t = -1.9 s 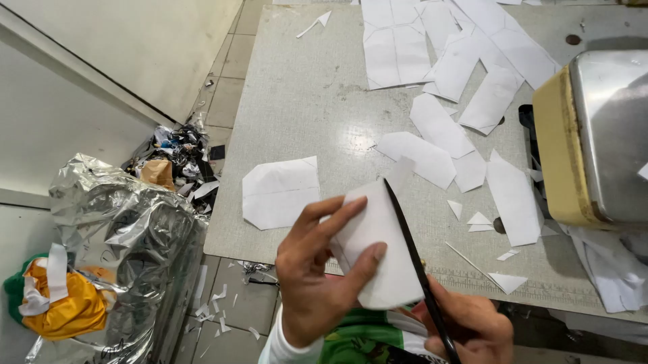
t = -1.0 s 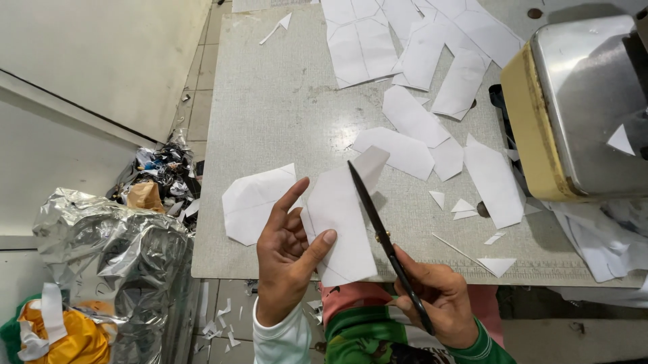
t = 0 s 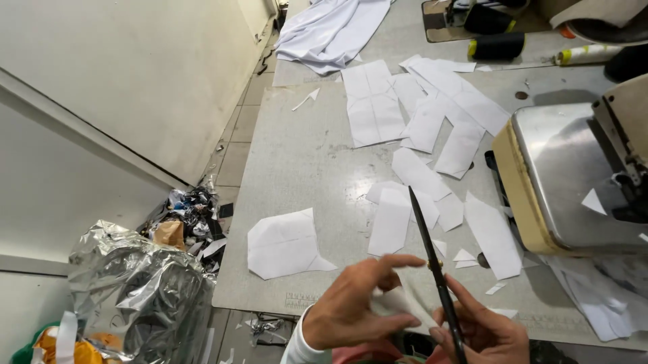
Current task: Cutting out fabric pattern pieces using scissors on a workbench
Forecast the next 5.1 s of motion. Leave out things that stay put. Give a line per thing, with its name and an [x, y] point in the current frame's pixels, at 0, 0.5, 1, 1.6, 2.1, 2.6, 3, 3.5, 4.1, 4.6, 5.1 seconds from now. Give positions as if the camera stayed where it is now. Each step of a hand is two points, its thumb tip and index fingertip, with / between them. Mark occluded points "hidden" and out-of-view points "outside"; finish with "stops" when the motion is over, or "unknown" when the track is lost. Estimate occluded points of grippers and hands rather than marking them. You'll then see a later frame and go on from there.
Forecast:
black scissors: [435, 268] [459, 240] [448, 289] [437, 318] stops
white paper pattern piece: [405, 301] [418, 274] [374, 235] [362, 227] [369, 228] [372, 233] stops
left hand: [416, 323]/[419, 263] [420, 294]/[415, 272] [393, 263]/[357, 208] [384, 257]/[343, 200] [390, 262]/[354, 197] [395, 268]/[358, 202] [396, 269]/[357, 203] [394, 268]/[356, 206] [397, 269]/[358, 208] stops
right hand: [432, 333]/[449, 278] [445, 300]/[470, 250] [463, 362]/[460, 297] [465, 361]/[450, 318] outside/[451, 318] outside/[452, 322] outside/[450, 321] outside/[451, 318] outside/[449, 319] outside/[453, 322] outside/[452, 327]

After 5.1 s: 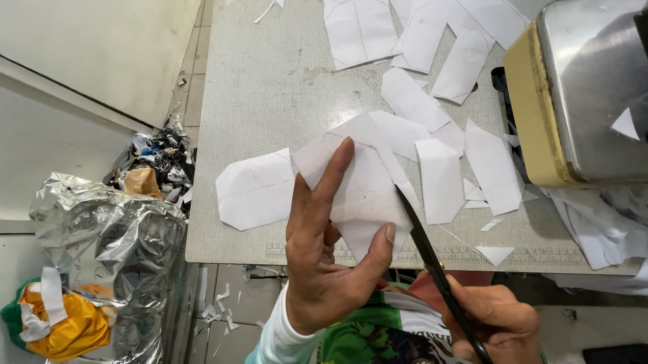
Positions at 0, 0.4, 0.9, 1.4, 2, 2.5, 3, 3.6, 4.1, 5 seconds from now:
black scissors: [432, 265] [431, 268] [429, 269] [427, 269] [427, 269] [428, 268] [425, 266] [423, 264] [422, 254] [427, 271]
white paper pattern piece: [360, 185] [359, 186] [360, 193] [358, 195] [363, 204] [372, 211] [372, 217] [377, 223] [368, 232] [351, 235]
left hand: [391, 224]/[345, 149] [392, 225]/[340, 150] [393, 234]/[340, 162] [391, 236]/[339, 164] [388, 245]/[345, 169] [395, 249]/[355, 177] [394, 256]/[357, 183] [391, 265]/[361, 194] [389, 264]/[361, 196] [372, 239]/[360, 210]
right hand: [455, 352]/[447, 278] [450, 350]/[446, 276] [432, 333]/[440, 271] [440, 342]/[443, 277] [441, 350]/[440, 276] [442, 346]/[442, 275] [436, 347]/[438, 273] [430, 337]/[435, 268] [426, 333]/[433, 266] [454, 342]/[438, 276]

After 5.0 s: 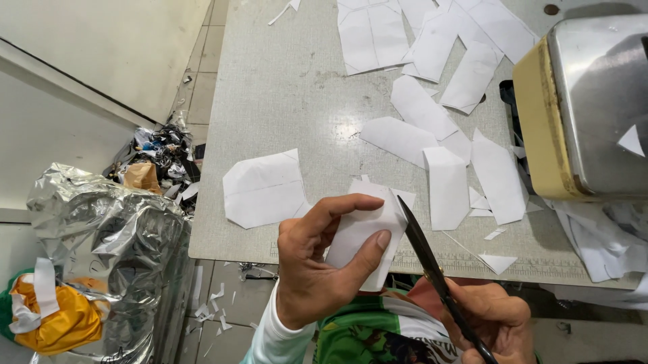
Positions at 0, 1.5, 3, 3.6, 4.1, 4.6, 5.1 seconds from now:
black scissors: [433, 273] [432, 276] [437, 279] [465, 234] [503, 227] [513, 223] [523, 225]
white paper pattern piece: [364, 233] [368, 237] [369, 244] [367, 190] [383, 184] [401, 134] [393, 138]
left hand: [386, 237]/[375, 209] [391, 241]/[375, 215] [392, 247]/[387, 228] [363, 209]/[314, 145] [353, 179]/[362, 170] [396, 128]/[386, 101] [271, 162]/[259, 140]
right hand: [459, 344]/[444, 279] [451, 356]/[447, 285] [454, 357]/[453, 282] [461, 299]/[483, 248] [492, 289]/[521, 240] [506, 283]/[529, 236] [525, 287]/[539, 237]

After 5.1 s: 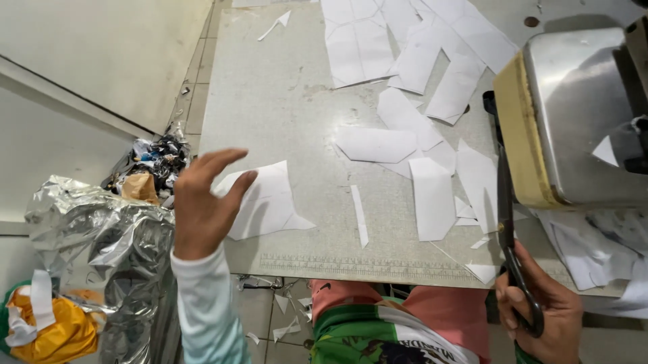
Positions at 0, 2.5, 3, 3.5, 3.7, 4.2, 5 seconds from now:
black scissors: [505, 233] hidden [445, 353] [449, 334] [431, 328] [422, 321] [423, 318]
wide white paper pattern piece: [263, 200] [349, 269] [344, 266] [345, 262] [344, 260] stops
thin white paper strip: [359, 214] [359, 214] [359, 214] [384, 227] [448, 230] [490, 242] [490, 242]
left hand: [257, 172]/[246, 151] [358, 271]/[349, 245] [353, 273]/[346, 247] [358, 279]/[348, 246] [360, 282]/[349, 246] [359, 276]/[348, 243] [359, 276]/[347, 242]

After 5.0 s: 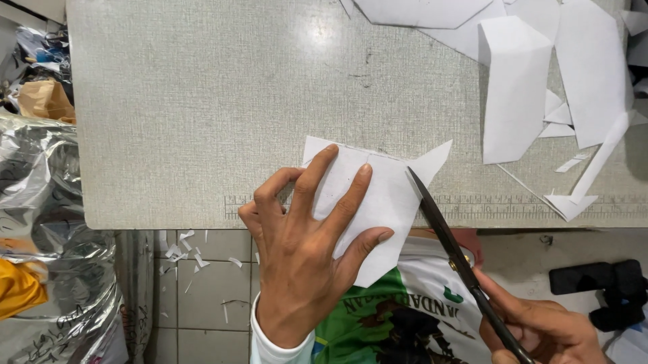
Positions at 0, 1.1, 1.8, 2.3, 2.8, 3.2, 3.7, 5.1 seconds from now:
black scissors: [461, 263] [463, 263] [462, 261] [462, 261] [460, 260] [461, 263] [467, 271] [516, 232]
wide white paper pattern piece: [367, 202] [367, 201] [366, 201] [367, 200] [367, 201] [366, 200] [366, 199] [349, 170]
left hand: [391, 227]/[370, 173] [391, 227]/[368, 172] [387, 225]/[368, 171] [386, 221]/[369, 173] [389, 223]/[370, 174] [389, 222]/[370, 172] [390, 222]/[371, 171] [318, 206]/[378, 158]
right hand: [509, 336]/[481, 268] [492, 341]/[489, 260] [513, 340]/[487, 262] [521, 333]/[486, 263] [541, 335]/[481, 268] [519, 345]/[483, 273] [521, 338]/[489, 280] [530, 323]/[534, 241]

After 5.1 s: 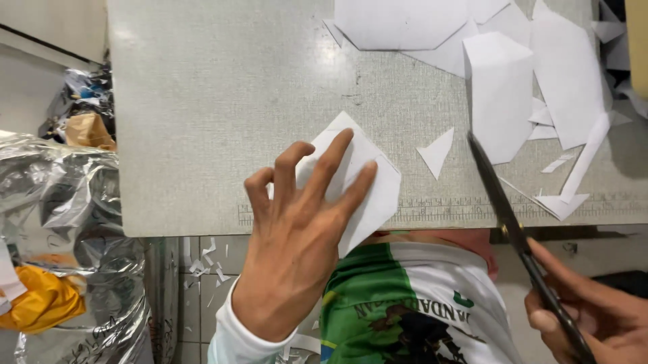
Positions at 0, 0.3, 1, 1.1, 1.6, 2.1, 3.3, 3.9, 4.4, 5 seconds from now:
black scissors: [512, 233] [493, 291] [480, 289] [473, 282] [463, 272] [460, 270] [471, 281] [461, 273] [455, 272] [450, 264]
wide white paper pattern piece: [342, 177] [338, 181] [340, 192] [342, 194] [341, 194] [341, 193] [345, 194] [347, 195] stops
left hand: [316, 210]/[367, 165] [360, 218]/[360, 189] [390, 237]/[372, 218] [392, 240]/[373, 219] [390, 237]/[372, 218] [389, 236]/[371, 220] [395, 239]/[376, 222] [394, 242]/[376, 223] [396, 242]/[377, 221] [396, 247]/[380, 226]
right hand: [530, 322]/[530, 241] [552, 360]/[513, 303] [539, 357]/[504, 290] [532, 357]/[500, 285] [523, 343]/[489, 276] [535, 335]/[487, 279] outside/[503, 300] outside/[491, 290] [489, 361]/[485, 284] [480, 350]/[478, 279]

